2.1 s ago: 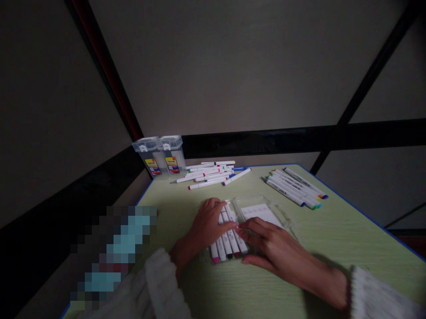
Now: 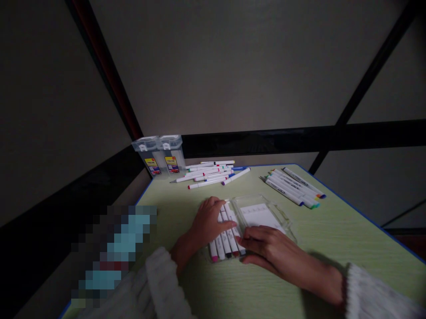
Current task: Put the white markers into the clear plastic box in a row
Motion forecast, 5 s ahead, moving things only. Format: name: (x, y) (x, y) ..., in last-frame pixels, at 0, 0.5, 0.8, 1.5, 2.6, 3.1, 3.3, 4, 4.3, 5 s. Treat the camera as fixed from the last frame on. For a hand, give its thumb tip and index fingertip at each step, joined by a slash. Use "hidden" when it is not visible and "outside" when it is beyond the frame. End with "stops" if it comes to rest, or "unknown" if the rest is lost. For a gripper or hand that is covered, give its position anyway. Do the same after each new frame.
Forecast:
left hand: (233, 225)/(229, 206) (232, 225)/(229, 206) (232, 225)/(229, 206) (229, 196)/(226, 188) (237, 198)/(229, 185) (235, 198)/(228, 183) (235, 198)/(229, 183) (233, 198)/(229, 195) (232, 198)/(228, 196) (228, 194)/(229, 192)

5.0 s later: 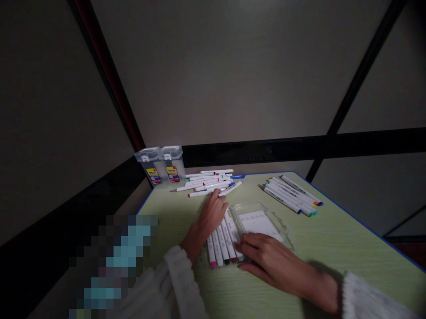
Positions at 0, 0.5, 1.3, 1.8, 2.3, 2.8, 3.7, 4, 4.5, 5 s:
white marker with purple ends: (230, 189) (232, 192) (231, 192) (232, 193) (232, 201) (229, 210) (230, 215) (232, 217) (231, 221) (233, 220)
left hand: (227, 202)/(229, 201) (218, 197)/(224, 198) (218, 195)/(220, 191) (216, 189)/(217, 191) (211, 186)/(210, 198) (208, 186)/(206, 199) (211, 186)/(206, 199) (212, 185)/(210, 199) (216, 185)/(219, 198) (225, 189)/(219, 195)
right hand: (241, 266)/(236, 256) (242, 266)/(236, 255) (242, 267)/(236, 256) (243, 266)/(236, 256) (242, 265)/(236, 257) (242, 267)/(237, 257) (253, 242)/(239, 234) (257, 243)/(236, 232) (251, 252)/(234, 242) (246, 259)/(238, 250)

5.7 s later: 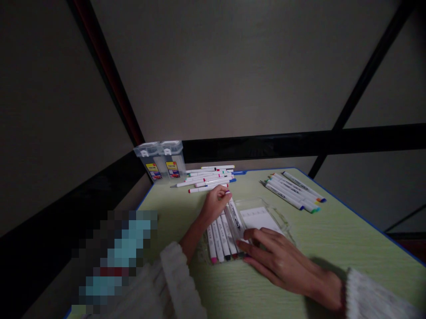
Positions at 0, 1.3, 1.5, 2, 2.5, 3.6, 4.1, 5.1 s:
white marker with purple ends: (236, 220) (240, 226) (240, 227) (239, 227) (237, 226) (234, 217) (239, 208) (263, 199)
left hand: (230, 195)/(230, 194) (232, 201)/(232, 201) (232, 201)/(233, 201) (232, 202)/(231, 201) (230, 201)/(230, 200) (223, 195)/(224, 195) (219, 188)/(220, 189) (221, 189)/(222, 187)
right hand: (248, 259)/(237, 246) (246, 261)/(241, 247) (247, 261)/(241, 247) (246, 262)/(242, 247) (245, 260)/(239, 245) (246, 244)/(235, 229) (258, 232)/(247, 227) (276, 215)/(265, 212)

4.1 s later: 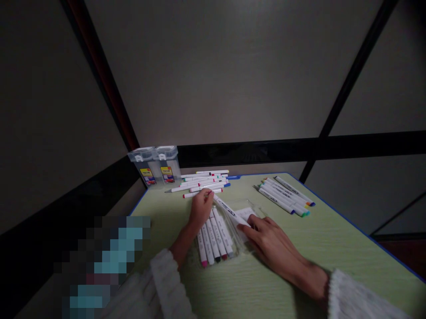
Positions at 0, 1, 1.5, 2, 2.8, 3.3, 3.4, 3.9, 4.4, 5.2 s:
white marker with purple ends: (232, 214) (256, 203) (263, 202) (265, 201) (268, 200) (269, 200) (270, 200) (267, 201) stops
left hand: (213, 193)/(215, 194) (215, 194)/(216, 192) (215, 196)/(216, 197) (215, 198)/(216, 197) (217, 201)/(219, 201) stops
right hand: (251, 237)/(240, 232) (269, 219)/(258, 217) (271, 215)/(265, 218) (279, 215)/(270, 214) (288, 220)/(276, 211) (290, 220)/(276, 211) (289, 220)/(276, 211) (291, 221)/(279, 209) (289, 220)/(278, 210) (287, 218)/(279, 215)

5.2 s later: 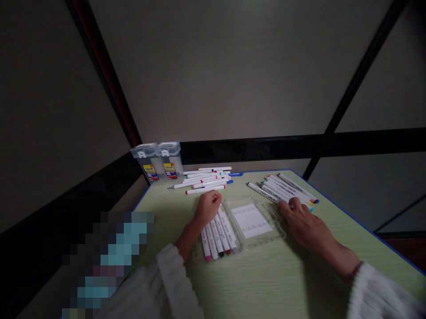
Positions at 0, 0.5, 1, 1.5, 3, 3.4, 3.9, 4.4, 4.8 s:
left hand: (220, 198)/(223, 200) (220, 198)/(223, 200) (220, 198)/(222, 200) (219, 199)/(223, 200) (207, 196)/(206, 185) (207, 198)/(201, 185) (207, 198)/(203, 188) (207, 199)/(203, 190) (204, 199)/(205, 192)
right hand: (290, 214)/(282, 211) (289, 215)/(283, 213) (287, 210)/(282, 209) (252, 230)/(258, 239) (244, 253)/(249, 257) stops

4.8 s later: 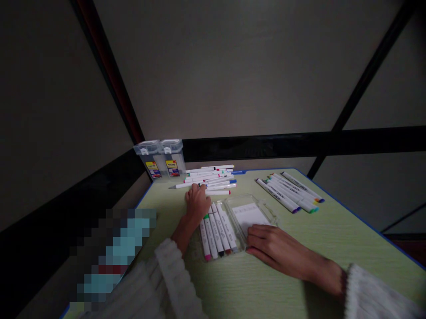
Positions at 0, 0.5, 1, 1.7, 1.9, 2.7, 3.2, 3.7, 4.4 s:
white marker with red ends: (210, 193) (213, 194) (214, 195) (214, 194) (213, 193) (219, 190) (219, 189) (224, 195) (228, 203)
left hand: (206, 197)/(207, 189) (202, 196)/(208, 191) (202, 197)/(208, 193) (204, 200)/(207, 195) (205, 199)/(207, 195) (210, 182)/(208, 189) (207, 181)/(206, 190) (207, 183)/(205, 194) (211, 186)/(207, 197)
right hand: (247, 250)/(251, 255) (247, 250)/(252, 254) (247, 251)/(252, 255) (247, 251)/(252, 255) (247, 250)/(252, 255) (247, 250)/(252, 255) (247, 250)/(252, 255) (246, 254)/(252, 255) (262, 229)/(246, 218)

